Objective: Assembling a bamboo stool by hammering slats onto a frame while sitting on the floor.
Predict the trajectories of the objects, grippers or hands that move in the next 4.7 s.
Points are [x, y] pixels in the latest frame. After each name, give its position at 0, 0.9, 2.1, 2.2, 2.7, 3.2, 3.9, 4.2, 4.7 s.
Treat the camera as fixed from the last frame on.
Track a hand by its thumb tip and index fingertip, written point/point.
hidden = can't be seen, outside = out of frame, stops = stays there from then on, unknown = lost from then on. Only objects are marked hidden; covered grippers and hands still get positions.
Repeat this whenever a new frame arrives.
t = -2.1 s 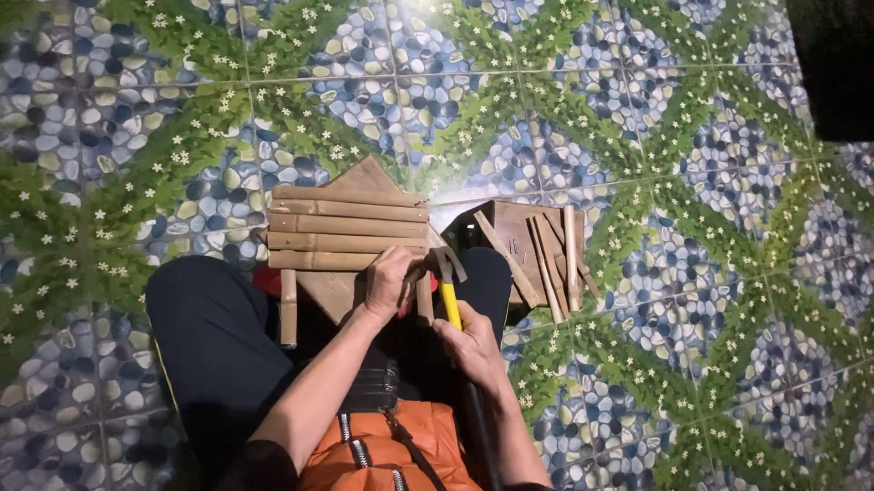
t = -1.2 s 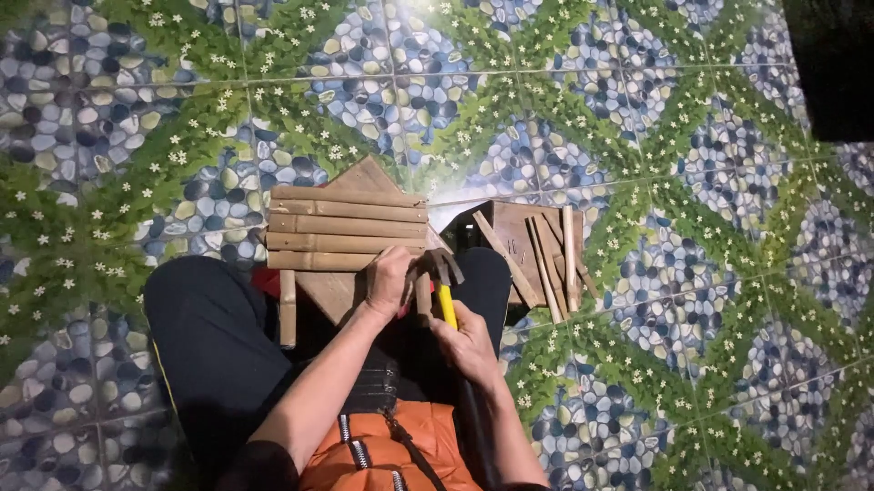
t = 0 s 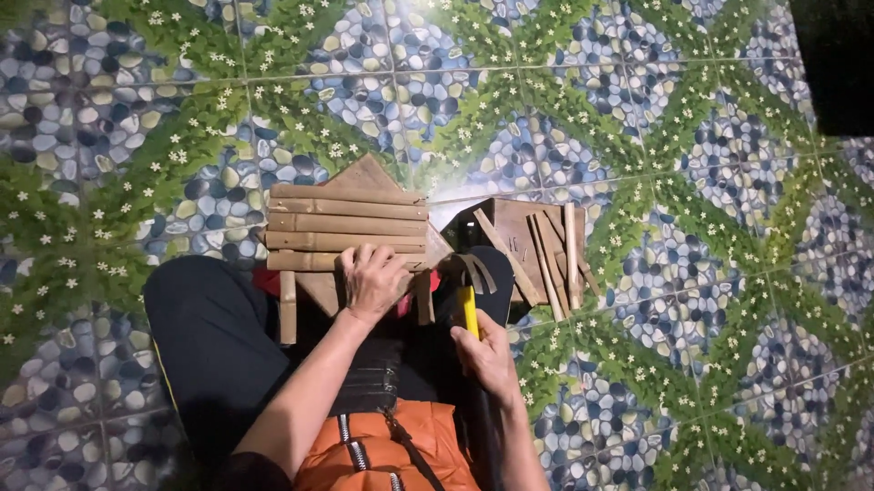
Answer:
yellow-handled claw hammer: [470, 310] [468, 306] [464, 311] [460, 310] [446, 303] [444, 303] [451, 311] [441, 304] [445, 307]
right hand: [454, 332]/[452, 331] [453, 325]/[453, 329] [450, 327]/[460, 338] [448, 327]/[458, 338] [435, 319]/[434, 322] [432, 320]/[431, 323] [437, 326]/[437, 328] [427, 322]/[427, 325] [429, 321]/[433, 321]

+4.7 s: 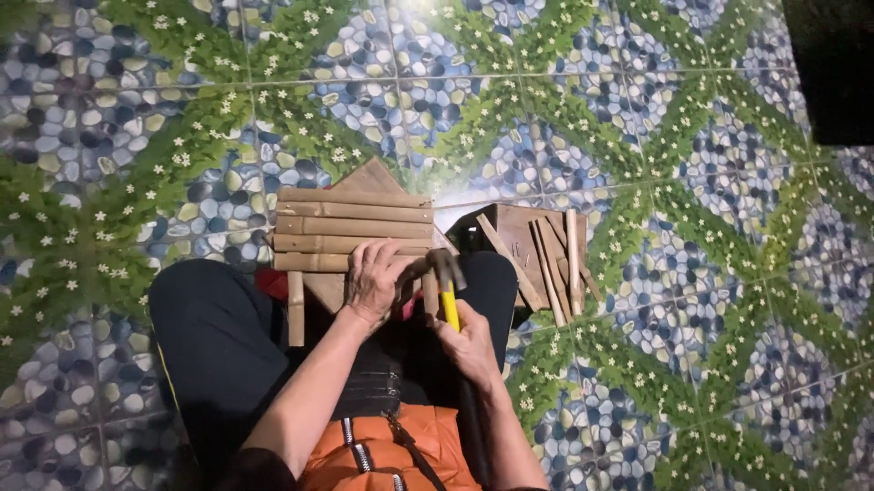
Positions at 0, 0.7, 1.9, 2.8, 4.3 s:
yellow-handled claw hammer: [449, 310] [467, 284] [458, 293] [448, 292] [447, 289]
right hand: [434, 324]/[437, 324] [438, 300]/[441, 290] [449, 306]/[446, 307] [436, 306]/[435, 313] [435, 302]/[448, 320]

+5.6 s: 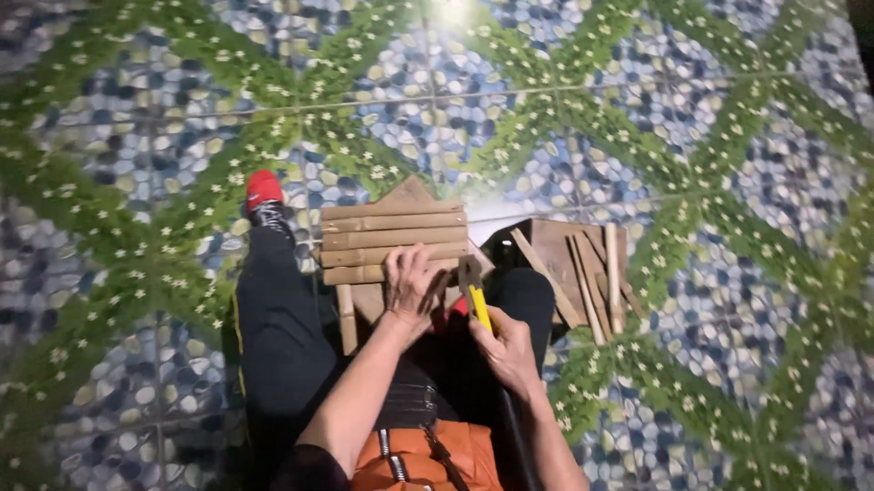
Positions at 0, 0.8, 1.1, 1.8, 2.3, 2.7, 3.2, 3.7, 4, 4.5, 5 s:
yellow-handled claw hammer: [479, 307] [492, 308] [488, 302] [496, 302] [493, 301] [496, 301] [494, 299] [494, 301] [487, 299] stops

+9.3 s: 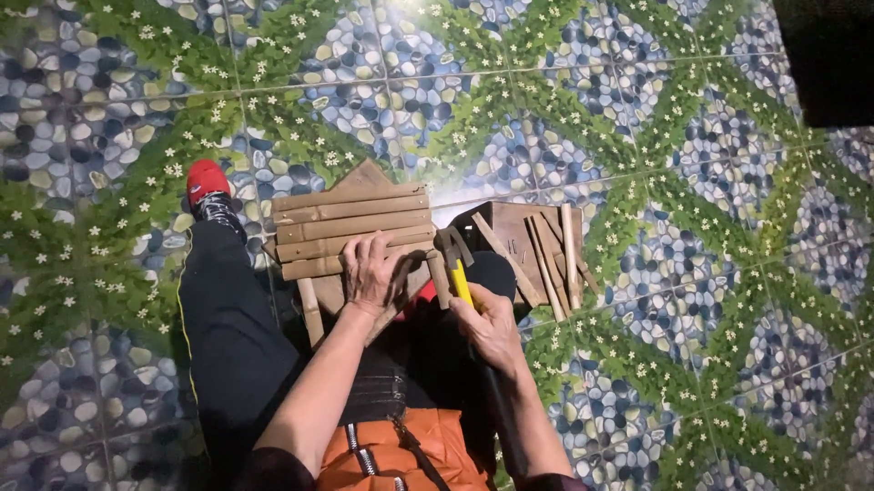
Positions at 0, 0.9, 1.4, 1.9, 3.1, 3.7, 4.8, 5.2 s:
yellow-handled claw hammer: [460, 284] [456, 280] [461, 281] [459, 280] [474, 266] [464, 274] [447, 278] [456, 289]
bamboo slat stool frame: [352, 235] [352, 233] [353, 233] [353, 233] [354, 234] [353, 234] [324, 252] [320, 254]
left hand: [409, 259]/[402, 254] [405, 258]/[402, 253] [410, 256]/[404, 253] [409, 257]/[404, 252] [422, 264]/[412, 235] [402, 271]/[386, 205] [338, 287]/[317, 224] [368, 286]/[374, 267]
right hand: [452, 302]/[448, 301] [447, 296]/[444, 296] [451, 297]/[450, 302] [450, 296]/[446, 298] [461, 277]/[458, 281] [450, 288]/[446, 286] [433, 291]/[432, 287] [446, 301]/[442, 302]

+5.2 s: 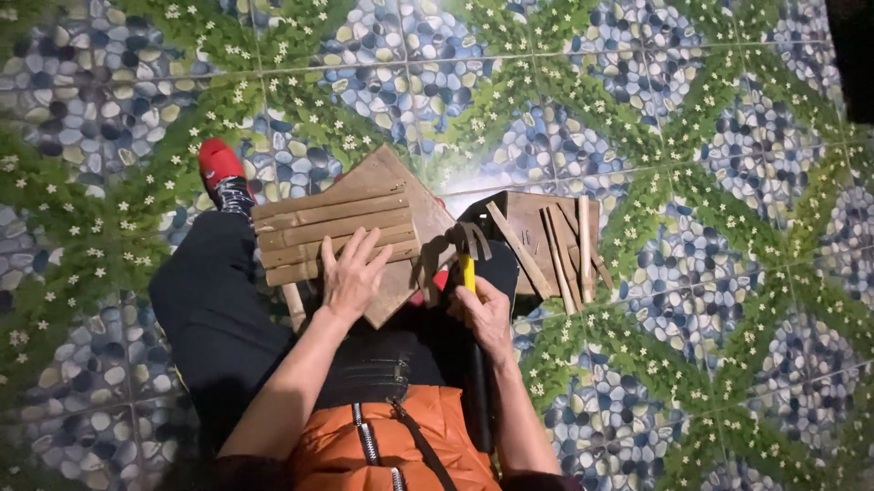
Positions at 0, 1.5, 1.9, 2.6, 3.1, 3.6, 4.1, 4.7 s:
bamboo slat stool frame: [336, 236] [355, 223] stops
left hand: [382, 269]/[388, 250] [312, 263]/[288, 238] [312, 262]/[290, 243] [312, 261]/[289, 244] [314, 261]/[291, 244] [324, 265]/[269, 242] [413, 262]/[407, 188] [409, 248]/[408, 195]
right hand: [458, 287]/[454, 288] [457, 305]/[454, 300] [454, 294]/[450, 288] [454, 291]/[449, 286] stops

